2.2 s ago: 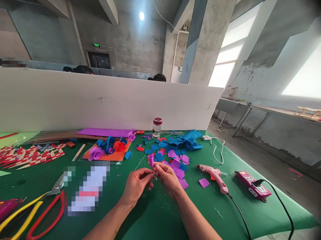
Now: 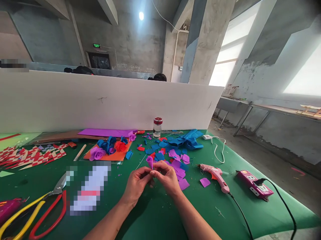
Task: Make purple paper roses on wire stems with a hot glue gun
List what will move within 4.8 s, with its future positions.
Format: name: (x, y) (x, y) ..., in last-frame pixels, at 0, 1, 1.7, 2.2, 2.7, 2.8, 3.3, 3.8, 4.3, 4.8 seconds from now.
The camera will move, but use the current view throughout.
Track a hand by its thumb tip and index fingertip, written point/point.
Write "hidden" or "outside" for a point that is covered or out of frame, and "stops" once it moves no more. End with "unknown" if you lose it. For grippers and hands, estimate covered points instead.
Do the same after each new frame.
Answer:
purple paper rose on wire stem: (150, 161) (154, 162) (156, 168) (157, 160) (156, 159) (155, 157) (151, 155) stops
left hand: (145, 171)/(145, 176) (138, 166)/(140, 166) (145, 173)/(148, 177) (148, 175)/(148, 174) (146, 173)/(146, 175) (145, 172)/(145, 174) (143, 170)/(143, 172) stops
right hand: (139, 171)/(139, 167) (144, 165)/(141, 167) (148, 164)/(148, 168) (145, 167)/(144, 170) (143, 168)/(143, 166) (146, 165)/(144, 160) (150, 161)/(148, 160) (148, 163)/(146, 163) (149, 161)/(149, 166) (144, 166)/(146, 167)

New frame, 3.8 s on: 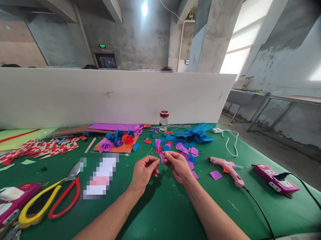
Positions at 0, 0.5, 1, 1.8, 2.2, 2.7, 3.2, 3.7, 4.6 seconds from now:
purple paper rose on wire stem: (158, 145) (158, 144) (158, 144) (159, 154) (160, 164) (159, 158) (148, 146) stops
left hand: (150, 159)/(149, 162) (150, 159)/(149, 161) (150, 159)/(149, 161) (149, 162)/(150, 161) (148, 160)/(150, 159) (149, 161)/(150, 163) (146, 157)/(144, 158) (142, 154)/(142, 154) (142, 152)/(141, 154)
right hand: (154, 152)/(153, 153) (156, 150)/(156, 155) (150, 156)/(152, 157) (148, 160)/(145, 156) (147, 162)/(144, 161) (146, 161)/(145, 159) (143, 164)/(143, 167) (142, 165)/(142, 169) (198, 146)/(197, 151)

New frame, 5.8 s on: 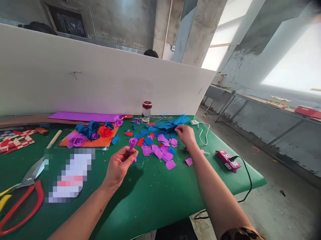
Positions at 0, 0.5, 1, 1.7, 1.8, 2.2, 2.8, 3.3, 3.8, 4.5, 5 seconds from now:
purple paper rose on wire stem: (133, 143) (128, 147) (128, 147) (131, 145) (131, 146) (131, 146) (137, 148) (149, 157) stops
pink hot glue gun: (202, 152) (202, 152) (202, 152) (202, 152) (202, 152) (202, 152) (202, 152) (202, 152) (199, 156) (177, 179) (152, 188)
purple paper petal: hidden hidden hidden hidden hidden (154, 149) (146, 165) (148, 177) stops
left hand: (126, 152)/(125, 154) (126, 153)/(125, 156) (127, 154)/(126, 156) (128, 154)/(126, 157) (128, 154)/(126, 156) (127, 154)/(126, 157) (134, 158)/(133, 159) (139, 170)/(136, 171) (139, 171)/(136, 173) (138, 172)/(134, 173) (135, 173)/(133, 174)
right hand: (165, 130)/(163, 130) (164, 139)/(160, 138) (148, 141)/(146, 142) (152, 151)/(150, 152) (149, 150)/(146, 150) (140, 149)/(139, 151) (138, 162)/(140, 164) (173, 158)/(174, 159) (192, 156)/(194, 162) (176, 176)/(172, 181) (156, 186)/(153, 183)

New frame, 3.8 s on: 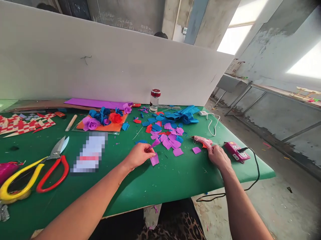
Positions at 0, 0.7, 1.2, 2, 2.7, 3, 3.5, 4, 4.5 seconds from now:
pink hot glue gun: (206, 143) (188, 156) (168, 160) (164, 160) (164, 160) (165, 160) (167, 159) (167, 158) (179, 153)
right hand: (198, 145)/(199, 150) (182, 159)/(177, 164) (163, 166)/(159, 165) (160, 168)/(155, 158) (160, 168)/(155, 159) (160, 168)/(155, 163) (162, 167)/(157, 158) (163, 166)/(157, 159) (175, 155)/(169, 158)

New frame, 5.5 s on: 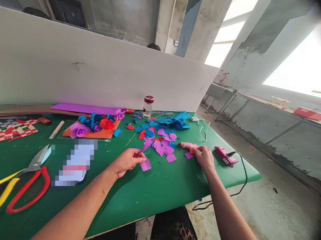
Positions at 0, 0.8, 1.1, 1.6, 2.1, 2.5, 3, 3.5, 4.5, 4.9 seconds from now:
purple paper rose on wire stem: (147, 145) (138, 136) (135, 135) (132, 130) (135, 131) (134, 133) (139, 138) (137, 135) stops
purple paper petal: (145, 165) (140, 154) (136, 152) (147, 132) (144, 135) (141, 135) (145, 131) (141, 134) stops
left hand: (137, 158)/(132, 159) (130, 148)/(126, 150) (127, 146)/(124, 148) (119, 136)/(121, 139) (124, 138)/(121, 142) (125, 141)/(123, 144) (123, 142)/(125, 143) (127, 143)/(126, 144) stops

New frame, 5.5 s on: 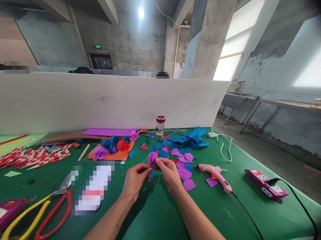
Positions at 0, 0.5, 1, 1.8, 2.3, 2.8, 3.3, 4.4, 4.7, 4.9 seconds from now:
purple paper rose on wire stem: (152, 158) (152, 158) (152, 158) (152, 158) (151, 159) (150, 159) (148, 158) (145, 157) stops
purple paper petal: (153, 159) (152, 159) (152, 159) (152, 159) (151, 160) (150, 160) (148, 158) (145, 157) stops
left hand: (143, 167)/(142, 169) (143, 168)/(142, 170) (143, 167)/(141, 170) (138, 163)/(138, 162) (139, 164)/(139, 161) (139, 164)/(138, 163) (137, 163)/(137, 160) (136, 162)/(135, 160) stops
right hand: (145, 158)/(144, 168) (145, 158)/(145, 169) (139, 164)/(140, 158) (139, 165)/(143, 155) (138, 166)/(142, 157) (138, 166)/(142, 158) (136, 165)/(139, 161) (136, 164)/(137, 163) stops

